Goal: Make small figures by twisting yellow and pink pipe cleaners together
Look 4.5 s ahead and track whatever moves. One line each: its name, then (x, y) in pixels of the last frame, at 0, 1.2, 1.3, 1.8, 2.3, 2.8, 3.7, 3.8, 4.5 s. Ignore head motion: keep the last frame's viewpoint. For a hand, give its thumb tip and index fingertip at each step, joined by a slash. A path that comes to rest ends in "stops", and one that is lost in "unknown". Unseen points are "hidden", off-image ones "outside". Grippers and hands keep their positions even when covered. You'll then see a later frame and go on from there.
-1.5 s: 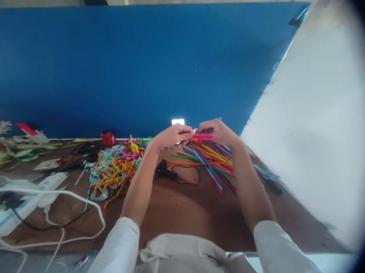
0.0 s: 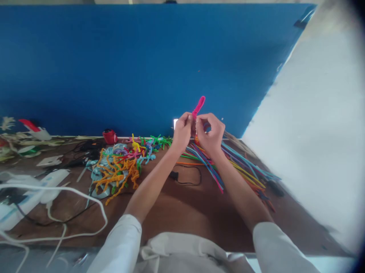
folded pink pipe cleaner bundle: (196, 112) (188, 120) (189, 120) (192, 119) (192, 118) (191, 124) (192, 127) (192, 127) (194, 120)
left hand: (194, 115)/(194, 123) (186, 121)/(186, 124) (189, 121)/(188, 123) (191, 120)/(193, 121) (191, 121)/(191, 123) (191, 120)/(187, 129) (197, 126)/(197, 123) (197, 125)/(196, 122) (193, 123)/(194, 122)
right hand: (199, 119)/(196, 123) (193, 128)/(189, 121) (193, 126)/(191, 120) (194, 122)/(193, 119) (192, 121)/(191, 119) (190, 125)/(189, 125) (195, 122)/(195, 124) stops

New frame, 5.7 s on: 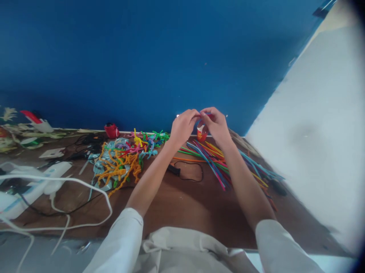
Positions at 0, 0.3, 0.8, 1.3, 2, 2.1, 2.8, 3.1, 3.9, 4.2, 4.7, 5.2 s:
folded pink pipe cleaner bundle: (199, 115) (202, 116) (202, 118) (200, 118) (194, 131) (194, 130) (194, 129) (195, 125) (201, 120) (197, 126) stops
left hand: (200, 117)/(201, 120) (203, 117)/(201, 120) (203, 118)/(202, 121) (202, 118)/(200, 123) (202, 126)/(198, 126) (203, 126)/(197, 125) (203, 125)/(191, 123) (203, 122)/(187, 122) (198, 125)/(200, 128) (199, 130)/(198, 135) (197, 134)/(196, 136) (201, 130)/(195, 137)
right hand: (200, 112)/(202, 116) (203, 116)/(202, 118) (203, 114)/(204, 120) (203, 113)/(204, 121) (198, 120)/(201, 126) (199, 119)/(201, 125) (198, 118)/(201, 124) (199, 115)/(202, 123) (205, 111)/(202, 112) (202, 117)/(203, 124) (201, 121)/(198, 121) (199, 124)/(200, 123)

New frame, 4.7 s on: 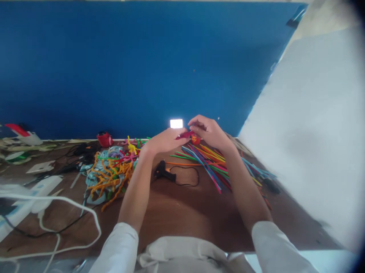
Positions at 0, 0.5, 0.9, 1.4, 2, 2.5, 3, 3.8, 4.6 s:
left hand: (188, 141)/(188, 143) (192, 137)/(187, 144) (187, 132)/(184, 137) (185, 133)/(182, 140) (189, 131)/(190, 135) (190, 124)/(191, 129) (192, 126)/(191, 129) (189, 125)/(189, 126) (189, 126)/(189, 127)
right hand: (191, 129)/(189, 129) (190, 132)/(191, 130) (190, 132)/(191, 128) (191, 130)/(189, 134) (195, 131)/(191, 132) (192, 125)/(193, 115) (191, 123)/(193, 125) (191, 121)/(192, 123) (192, 123)/(193, 126)

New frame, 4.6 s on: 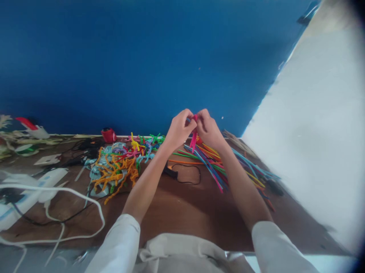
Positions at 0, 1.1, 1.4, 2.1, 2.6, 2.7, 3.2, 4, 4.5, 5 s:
folded pink pipe cleaner bundle: (194, 132) (195, 131) (193, 131) (194, 128) (189, 123) (190, 123) (189, 129) (192, 130) (196, 116) (191, 116)
left hand: (193, 122)/(193, 123) (192, 122)/(192, 123) (189, 122)/(190, 124) (197, 128)/(198, 130) (192, 125)/(189, 127) (192, 126)/(189, 127) (195, 122)/(195, 122) (192, 121)/(191, 120) (198, 118)/(196, 117) (191, 115)/(192, 117)

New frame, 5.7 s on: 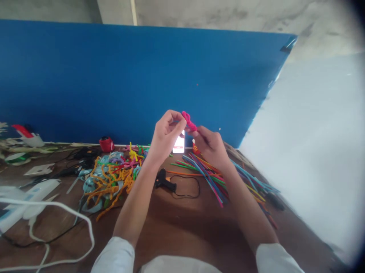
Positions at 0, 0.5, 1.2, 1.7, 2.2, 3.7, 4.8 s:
folded pink pipe cleaner bundle: (191, 125) (189, 132) (192, 129) (193, 142) (193, 145) (193, 142) (196, 144)
left hand: (189, 121)/(183, 123) (186, 120)/(183, 123) (192, 128)/(187, 120) (193, 136)/(191, 125) (193, 138)/(191, 125) (198, 131)/(193, 129) (196, 130)/(194, 131)
right hand: (192, 134)/(195, 143) (193, 139)/(190, 141) (193, 135)/(192, 140) (197, 136)/(197, 139) (196, 138)/(198, 140) (200, 127)/(196, 129) (197, 128)/(195, 133)

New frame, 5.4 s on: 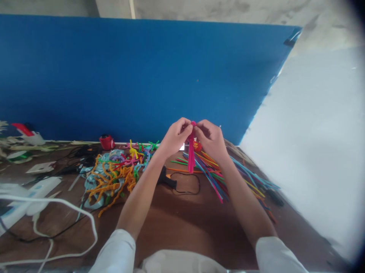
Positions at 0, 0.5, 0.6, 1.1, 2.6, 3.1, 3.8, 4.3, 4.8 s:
folded pink pipe cleaner bundle: (192, 143) (193, 140) (194, 138) (190, 136) (191, 127) (193, 127) (198, 127) (198, 129) (198, 130)
left hand: (194, 126)/(192, 130) (199, 128)/(195, 130) (201, 131)/(199, 134) (199, 126)/(197, 132) (192, 131)/(191, 131) (197, 131)/(194, 135) (205, 125)/(196, 135) (207, 124)/(198, 134) (204, 126)/(201, 134)
right hand: (195, 127)/(194, 133) (197, 124)/(197, 129) (199, 123)/(197, 127) (199, 122)/(197, 127) (193, 130)/(193, 118) (198, 127)/(195, 120) (204, 124)/(199, 121) (205, 125)/(200, 123) (204, 127)/(197, 126)

